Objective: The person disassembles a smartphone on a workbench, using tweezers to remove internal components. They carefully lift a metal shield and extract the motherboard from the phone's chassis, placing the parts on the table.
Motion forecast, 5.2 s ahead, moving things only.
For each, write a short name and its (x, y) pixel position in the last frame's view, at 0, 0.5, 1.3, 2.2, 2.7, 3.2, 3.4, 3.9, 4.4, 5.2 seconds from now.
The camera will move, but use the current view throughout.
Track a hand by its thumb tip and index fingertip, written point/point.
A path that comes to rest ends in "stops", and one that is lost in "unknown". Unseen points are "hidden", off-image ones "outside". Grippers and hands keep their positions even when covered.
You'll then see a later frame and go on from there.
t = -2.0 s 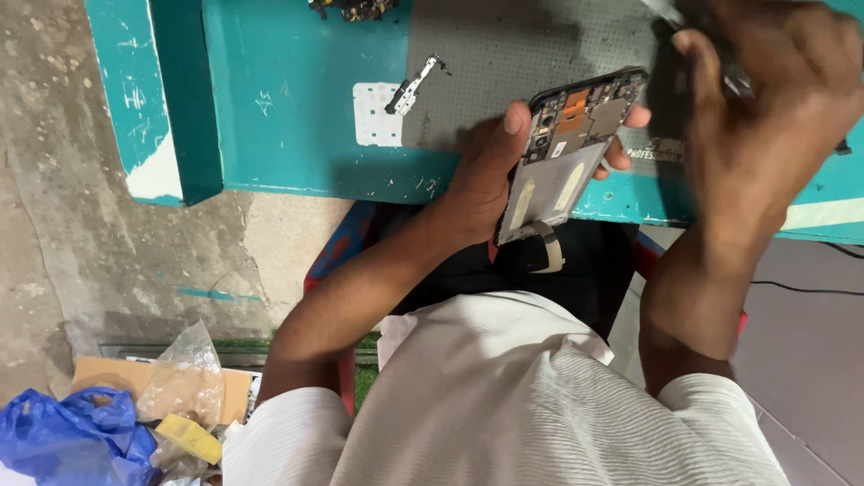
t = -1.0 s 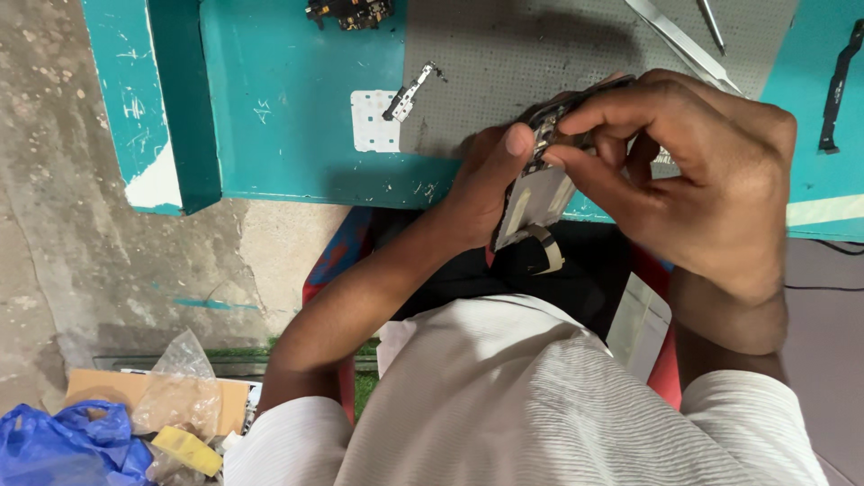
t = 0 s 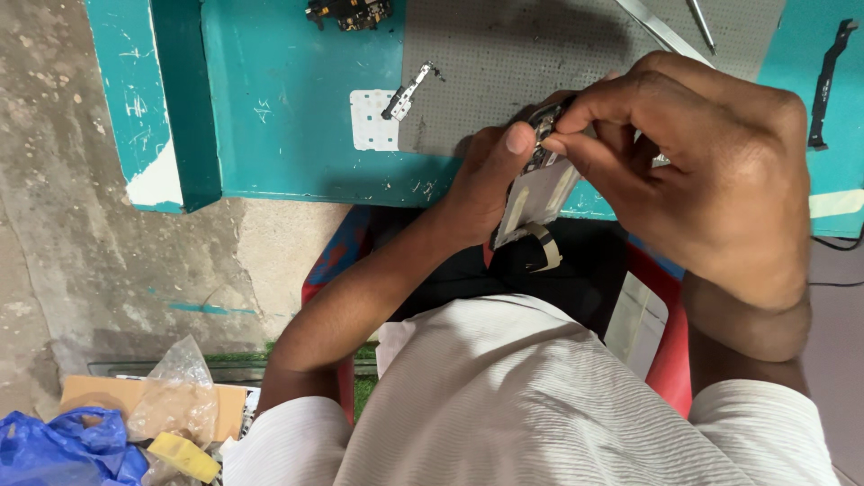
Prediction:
smartphone chassis: (544, 173) (544, 172) (556, 162) (555, 159) (556, 154) (558, 152) (558, 155) (558, 162) (556, 153) (552, 153)
phone motherboard with orange flex cables: (545, 138) (545, 137) (561, 130) (568, 144) (568, 136) (568, 133) (569, 137) (571, 130) (568, 115) (563, 111)
left hand: (513, 131)/(560, 164) (512, 130)/(562, 154) (477, 131)/(594, 113) (484, 196)/(598, 106) (487, 197)/(596, 102) (487, 192)/(594, 95) (483, 182)/(595, 101) (479, 124)/(593, 122) (480, 107)/(595, 119) (479, 97)/(608, 124)
right hand: (548, 134)/(575, 119) (545, 135)/(570, 118) (548, 187)/(576, 138) (544, 164)/(568, 163) (544, 161)/(565, 156) (545, 157)/(567, 159) (540, 156)/(561, 163) (540, 144)/(559, 140) (548, 133)/(567, 125) (576, 130)/(584, 117)

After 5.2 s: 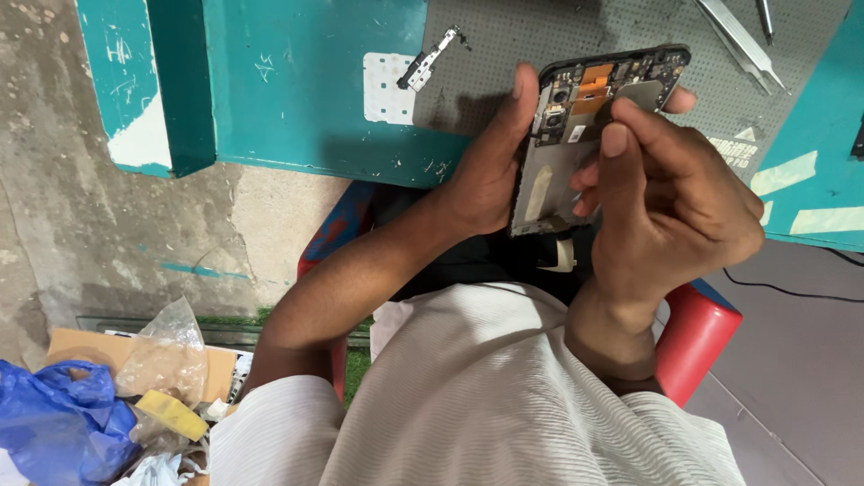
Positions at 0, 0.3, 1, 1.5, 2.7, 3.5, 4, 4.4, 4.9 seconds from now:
smartphone chassis: (586, 143) (581, 143) (570, 148) (580, 161) (583, 193) (576, 181) (566, 179) (567, 179) (562, 156)
phone motherboard with orange flex cables: (605, 96) (601, 96) (583, 103) (594, 124) (592, 185) (592, 162) (589, 151) (590, 145) (576, 121)
metal tweezers: (738, 39) (738, 39) outside outside (857, 137) (795, 68) (767, 51) (761, 39) (679, 42)
left hand: (511, 73)/(652, 114) (506, 69)/(652, 110) (492, 66)/(631, 90) (511, 101)/(635, 106) (517, 213)/(631, 165) (526, 186)/(616, 154) (523, 142)/(613, 157) (527, 123)/(619, 143) (514, 52)/(629, 95)
right hand: (619, 120)/(632, 106) (621, 127)/(631, 114) (731, 64)/(753, 31) outside (767, 140)/outside (747, 93)/outside (727, 47)/(735, 63) (720, 37)/(704, 48) (707, 2)/(672, 6)

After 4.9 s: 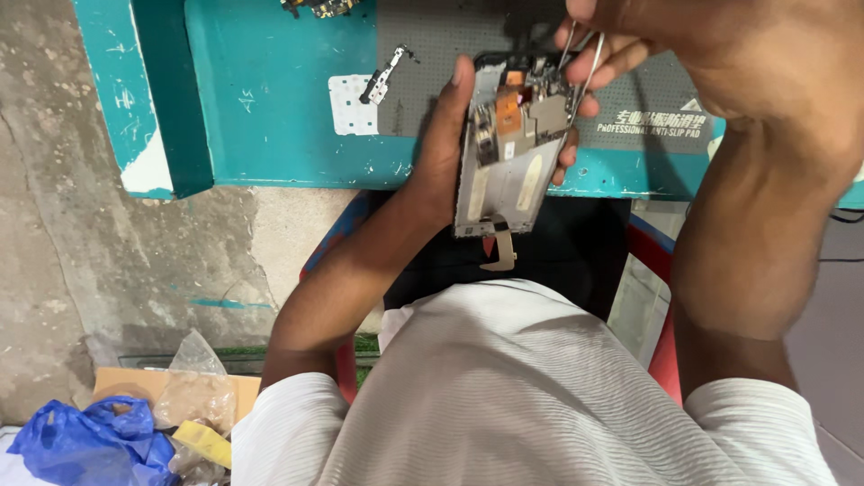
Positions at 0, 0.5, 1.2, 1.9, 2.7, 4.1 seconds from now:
smartphone chassis: (513, 149) (505, 138) (496, 134) (506, 136) (517, 146) hidden
phone motherboard with orange flex cables: (521, 116) (504, 111) (493, 113) (506, 117) (522, 177) (711, 127)
metal tweezers: (586, 34) (671, 12) (707, 23) (705, 34) stops
left hand: (453, 63)/(565, 88) (436, 45)/(550, 68) (415, 54)/(542, 49) (433, 65)/(544, 77) (448, 67)/(565, 102) unknown
right hand: outside/(586, 6) outside/(684, 3) (701, 26)/(708, 46) (523, 183)/(575, 56) (535, 176)/(559, 164) (723, 126)/(737, 151)

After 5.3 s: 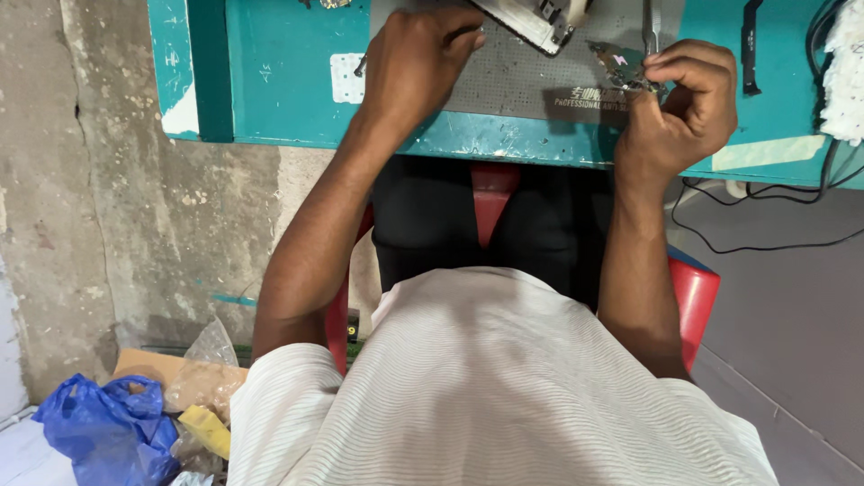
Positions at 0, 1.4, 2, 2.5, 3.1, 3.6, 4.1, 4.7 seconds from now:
smartphone chassis: (529, 14) hidden hidden outside stops
phone motherboard with orange flex cables: (626, 68) (618, 65) (620, 61) (611, 62) (577, 62) (562, 59) (561, 66) (563, 70)
right hand: (645, 82)/(659, 74) (636, 56)/(652, 64) (633, 51)/(654, 52) (623, 57)/(644, 53) (582, 64)/(616, 24) (573, 69)/(596, 38) (566, 75)/(593, 38) (568, 81)/(597, 56)

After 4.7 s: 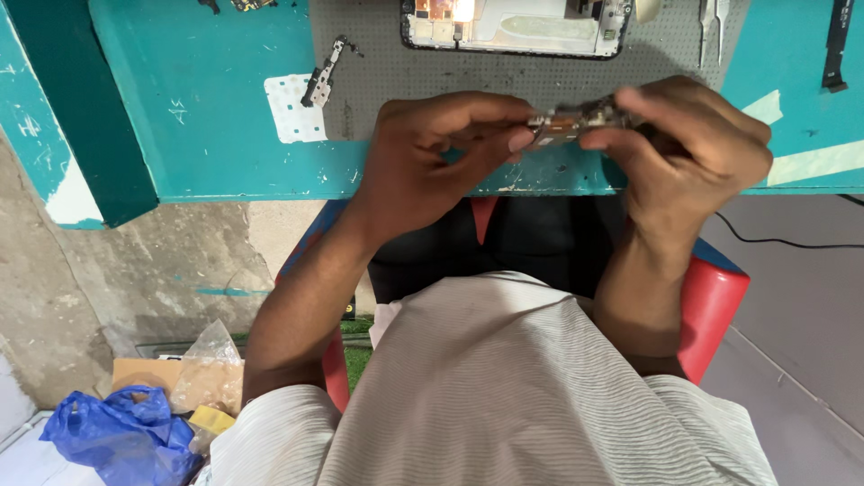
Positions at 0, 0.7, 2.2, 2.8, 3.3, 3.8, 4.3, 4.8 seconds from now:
phone motherboard with orange flex cables: (578, 124) (585, 161) (515, 93) (510, 96) (513, 95) stops
left hand: (520, 143)/(530, 115) (527, 180)/(537, 131) (501, 121)/(489, 61) (502, 124)/(487, 73) (505, 126)/(492, 56) (507, 124)/(513, 60) (502, 123)/(510, 54) (503, 125)/(511, 53)
right hand: (583, 125)/(626, 95) (595, 213)/(608, 204) (570, 119)/(601, 95) (557, 119)/(590, 94) stops

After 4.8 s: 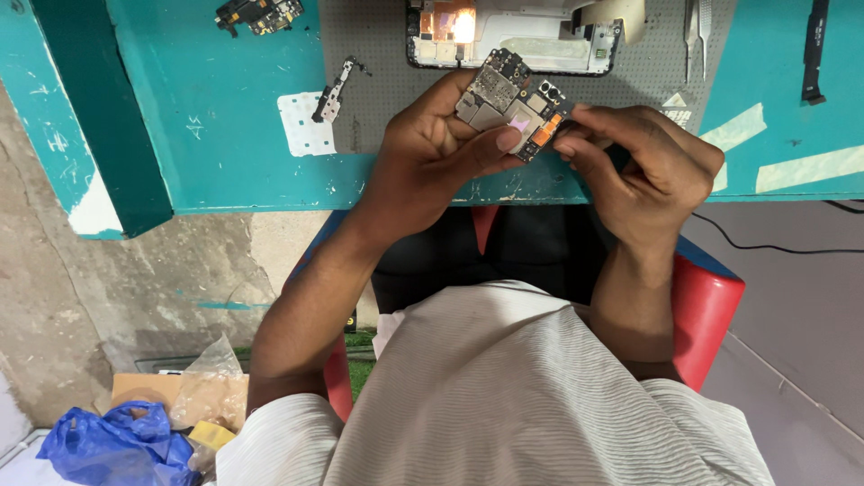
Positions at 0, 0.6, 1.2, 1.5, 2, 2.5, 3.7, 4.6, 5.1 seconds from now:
phone motherboard with orange flex cables: (514, 105) (517, 105) (521, 116) (520, 159) (528, 161) (538, 149) (535, 140) stops
left hand: (505, 138)/(511, 71) (505, 142)/(513, 69) (510, 148)/(517, 101) (499, 167)/(526, 157) (516, 182)/(538, 175) (503, 177)/(542, 135) (511, 156)/(507, 109) (509, 160)/(510, 112) (512, 156)/(512, 102)
right hand: (556, 134)/(586, 105) (559, 130)/(588, 103) (567, 130)/(593, 110) (554, 157)/(588, 128) (564, 175)/(586, 140) (584, 133)/(591, 137) (554, 139)/(575, 125) (561, 135)/(576, 135) (564, 128)/(581, 115)

